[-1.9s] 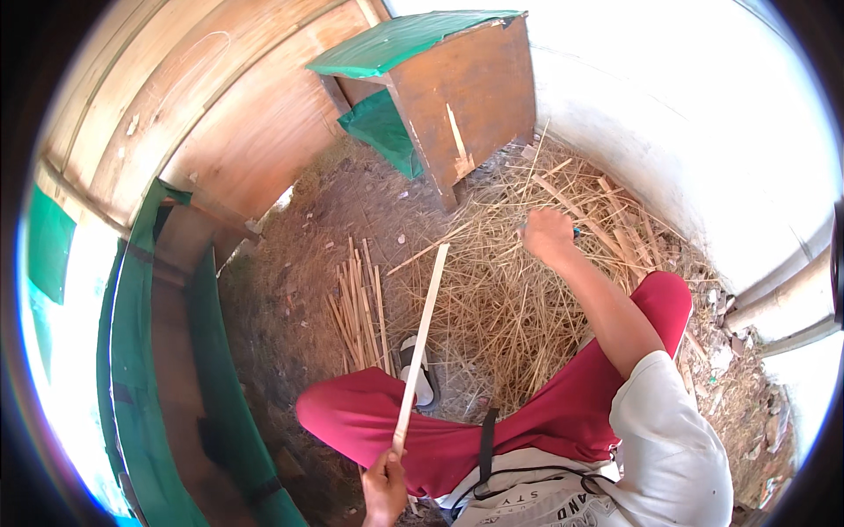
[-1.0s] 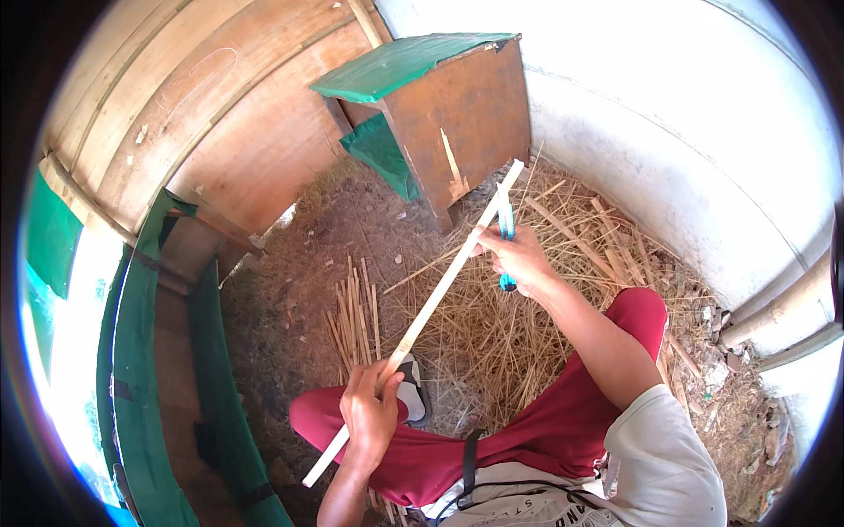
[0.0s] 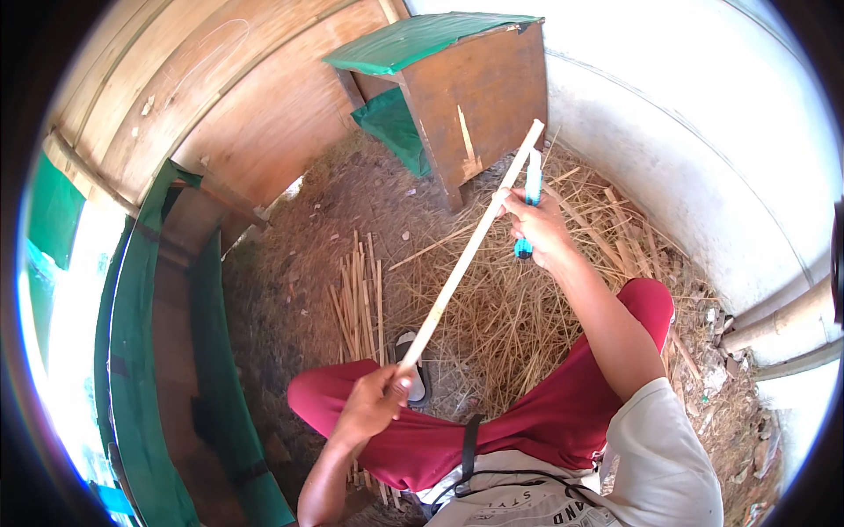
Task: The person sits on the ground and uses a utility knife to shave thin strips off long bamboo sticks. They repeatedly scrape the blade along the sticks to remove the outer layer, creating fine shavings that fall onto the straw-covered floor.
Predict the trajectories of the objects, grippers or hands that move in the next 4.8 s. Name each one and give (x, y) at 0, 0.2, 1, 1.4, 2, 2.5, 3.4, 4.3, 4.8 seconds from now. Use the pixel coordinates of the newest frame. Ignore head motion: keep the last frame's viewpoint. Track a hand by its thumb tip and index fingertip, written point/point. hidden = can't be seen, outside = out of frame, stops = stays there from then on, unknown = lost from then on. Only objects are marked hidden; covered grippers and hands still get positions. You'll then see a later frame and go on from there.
blue utility knife: (529, 207) (527, 204) (555, 199) (497, 227) (484, 216) (489, 194) (450, 277) (456, 260) (520, 210)
pale thin bamboo strip: (455, 279) (413, 281) (442, 232) (400, 246) (462, 192) (446, 225) (426, 304) (429, 330) (440, 356)
left hand: (405, 376)/(407, 373) (370, 344)/(365, 335) (384, 276)/(381, 261) (363, 268)/(366, 253) (436, 278)/(426, 254) (432, 301)/(449, 306) (406, 382)/(420, 395) (405, 402)/(418, 414) (376, 488)/(388, 486)
right hand: (503, 195)/(498, 200) (500, 190)/(496, 202) (535, 168)/(528, 177) (485, 232)/(486, 212) (460, 222)/(454, 224) (486, 193)/(488, 201) (443, 281)/(457, 276) (448, 269)/(457, 264) (513, 213)/(529, 226)

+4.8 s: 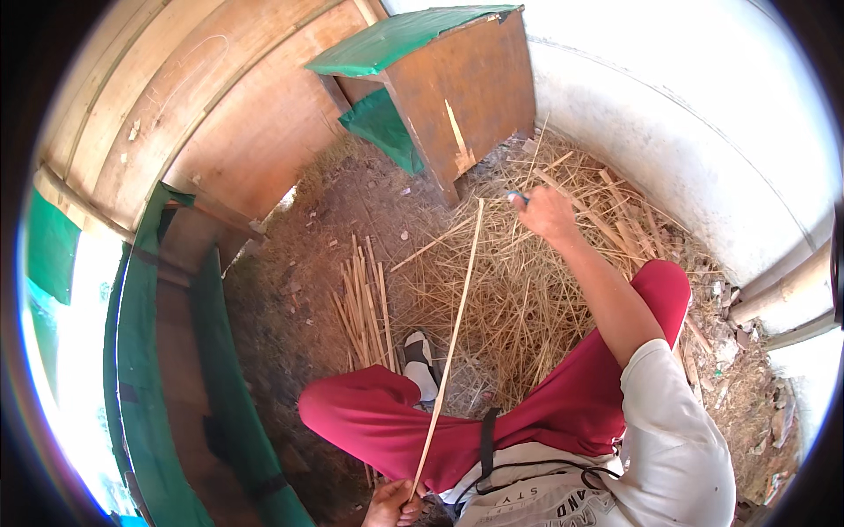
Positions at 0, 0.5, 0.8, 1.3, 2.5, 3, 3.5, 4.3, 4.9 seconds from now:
blue utility knife: (518, 199) (481, 241) (465, 280) (458, 294) hidden (475, 247) (463, 290) (474, 259) (541, 211)
pale thin bamboo strip: (451, 353) (426, 330) (442, 303) (437, 319) (455, 378) (437, 336) (439, 316) (447, 352) (459, 377)
left hand: (398, 491)/(410, 488) (418, 410)/(430, 406) (423, 391)/(442, 390) (424, 406)/(440, 410) (416, 505)/(420, 500) (423, 427)/(444, 428) (432, 401)/(450, 405) (428, 441)/(446, 449) (410, 494)/(424, 497)
right hand: (512, 202)/(530, 215) (478, 243)/(484, 255) (458, 286)/(465, 279) (452, 300)/(460, 289) (535, 229)/(545, 232) (476, 250)/(486, 265) (460, 297)/(463, 291) (470, 263)/(478, 256) (533, 214)/(548, 220)

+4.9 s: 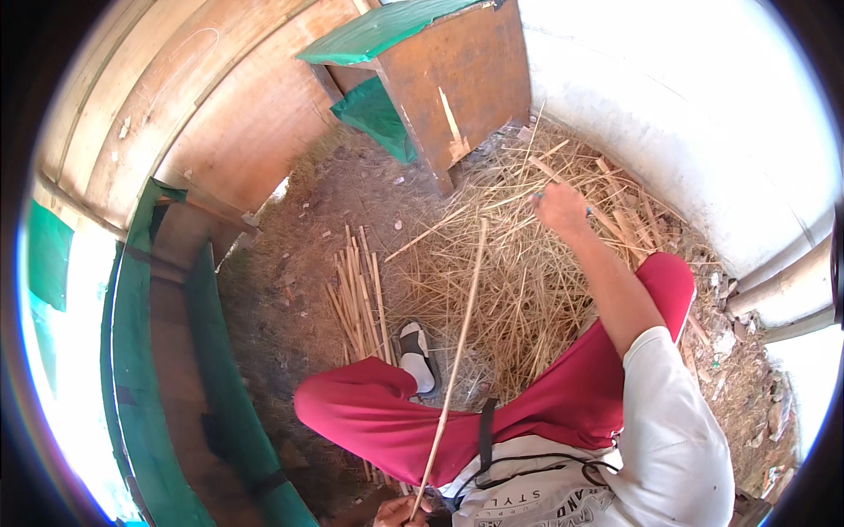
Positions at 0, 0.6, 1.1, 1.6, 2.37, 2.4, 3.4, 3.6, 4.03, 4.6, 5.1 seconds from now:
blue utility knife: (538, 199) (506, 190) (559, 165) (607, 147) (566, 154) (555, 157) (493, 192) (499, 184) (514, 169) (496, 163) (466, 226)
pale thin bamboo strip: (455, 369) (445, 351) (483, 274) (458, 201) (429, 204) (428, 205) (407, 183) (435, 138) (490, 136) (446, 178) (435, 246)
left hand: (409, 489)/(422, 491) (405, 457)/(424, 462) (405, 383)/(436, 388) (370, 274)/(361, 259) (369, 255)/(364, 241) (368, 256)/(363, 243) (381, 271)/(345, 239) (454, 276)/(423, 239) (460, 260)/(454, 240) (419, 298)/(415, 282) (417, 328)/(436, 329)
right hand: (530, 202)/(545, 208) (489, 206)/(511, 220) (536, 147)/(535, 152) (590, 117)/(586, 123) (528, 156)/(539, 147) (520, 161)/(529, 150) (482, 199)/(480, 190) (465, 199)/(469, 193) (478, 190)/(478, 184) (493, 169)/(493, 171) (466, 234)/(467, 224)

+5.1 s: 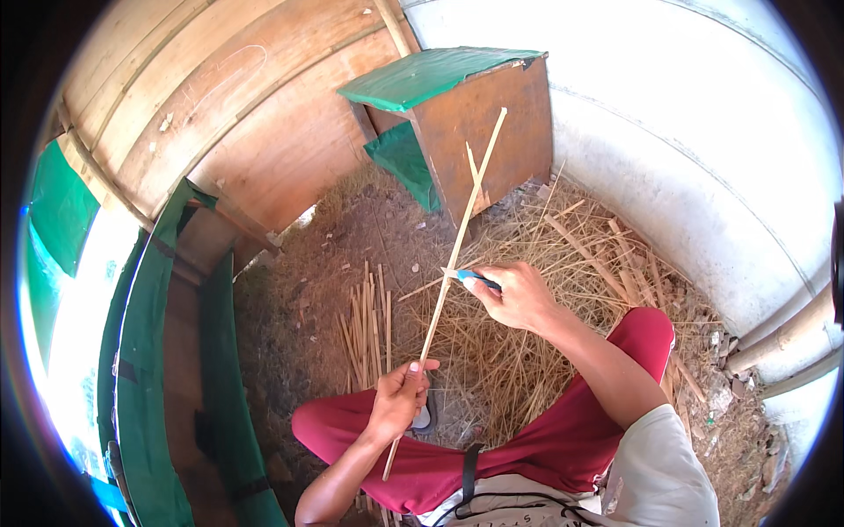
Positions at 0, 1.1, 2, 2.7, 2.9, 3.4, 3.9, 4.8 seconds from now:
blue utility knife: (472, 278) (495, 245) (462, 314) (489, 266) (465, 304) (459, 316) (455, 323) (458, 314)
pale thin bamboo strip: (443, 292) (418, 359) (440, 331) (444, 330) (418, 322) (432, 317) (429, 343) (431, 346)
left hand: (419, 363)/(436, 367) (396, 442)/(402, 449) (427, 402)/(419, 394) (412, 411)/(413, 410) (407, 408)/(406, 406) (419, 400)/(416, 399) (417, 411)/(421, 410) (417, 424)/(421, 425)
right hand: (471, 285)/(474, 276) (488, 252)/(494, 249) (458, 321)/(465, 309) (479, 271)/(489, 267) (461, 307)/(467, 296) (455, 324)/(465, 307) (451, 329)/(460, 314) (451, 320)/(461, 307)

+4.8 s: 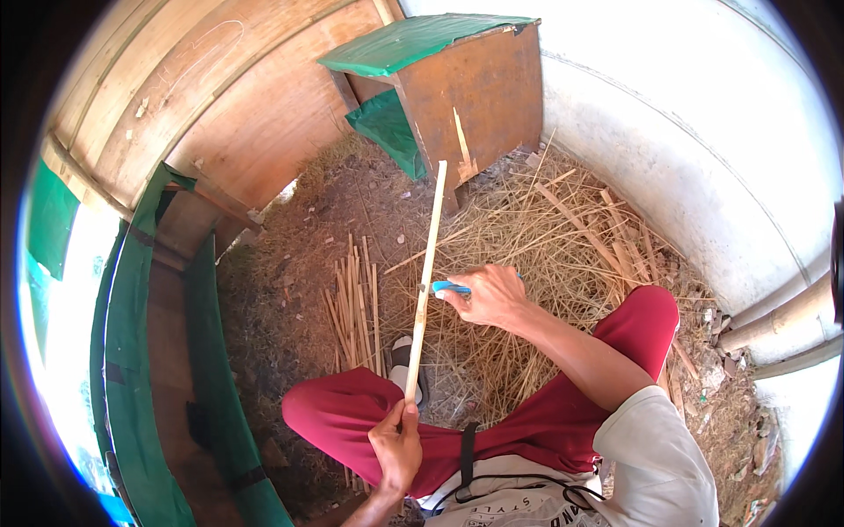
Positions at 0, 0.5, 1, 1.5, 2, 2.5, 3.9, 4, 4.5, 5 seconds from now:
blue utility knife: (448, 287) (469, 259) (491, 245) (498, 250) (494, 240) (488, 228) (455, 281) (465, 264) (493, 250) hidden
pale thin bamboo strip: (421, 323) (432, 346) (437, 369) (440, 377) (401, 359) (416, 330) (435, 331) (438, 345) (439, 378) (388, 349)
left hand: (410, 407)/(415, 408) (415, 435)/(416, 431) (407, 458)/(412, 456) (403, 466)/(412, 468) (373, 456)/(382, 456) (398, 414)/(403, 415) (426, 403)/(425, 405) (424, 417)/(424, 418) (402, 478)/(403, 473) (372, 453)/(374, 455)
right hand: (442, 295)/(451, 280) (465, 262)/(474, 255) (490, 249)/(498, 247) (499, 252)/(513, 259) (527, 265)/(544, 262) (482, 232)/(493, 240) (454, 283)/(459, 280) (462, 269)/(468, 270) (495, 249)/(510, 257) (516, 266)/(538, 265)

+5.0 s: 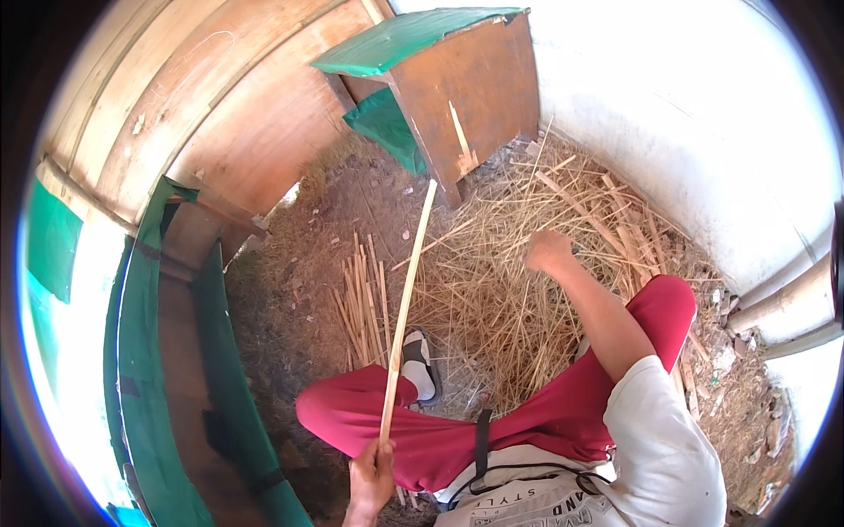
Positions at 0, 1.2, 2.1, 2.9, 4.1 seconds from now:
blue utility knife: hidden (514, 176) (521, 158) (679, 404) (685, 392)
pale thin bamboo strip: (397, 345) (426, 209) (381, 206) (315, 342) hidden
left hand: (386, 449)/(389, 450) (358, 249)/(355, 238) (322, 260)/(321, 250) (340, 422)/(343, 425) (419, 422)/(418, 417)
right hand: (520, 255)/(542, 253) (513, 189)/(513, 164) (514, 166)/(519, 140) (666, 402)/(665, 414) (678, 400)/(687, 399)

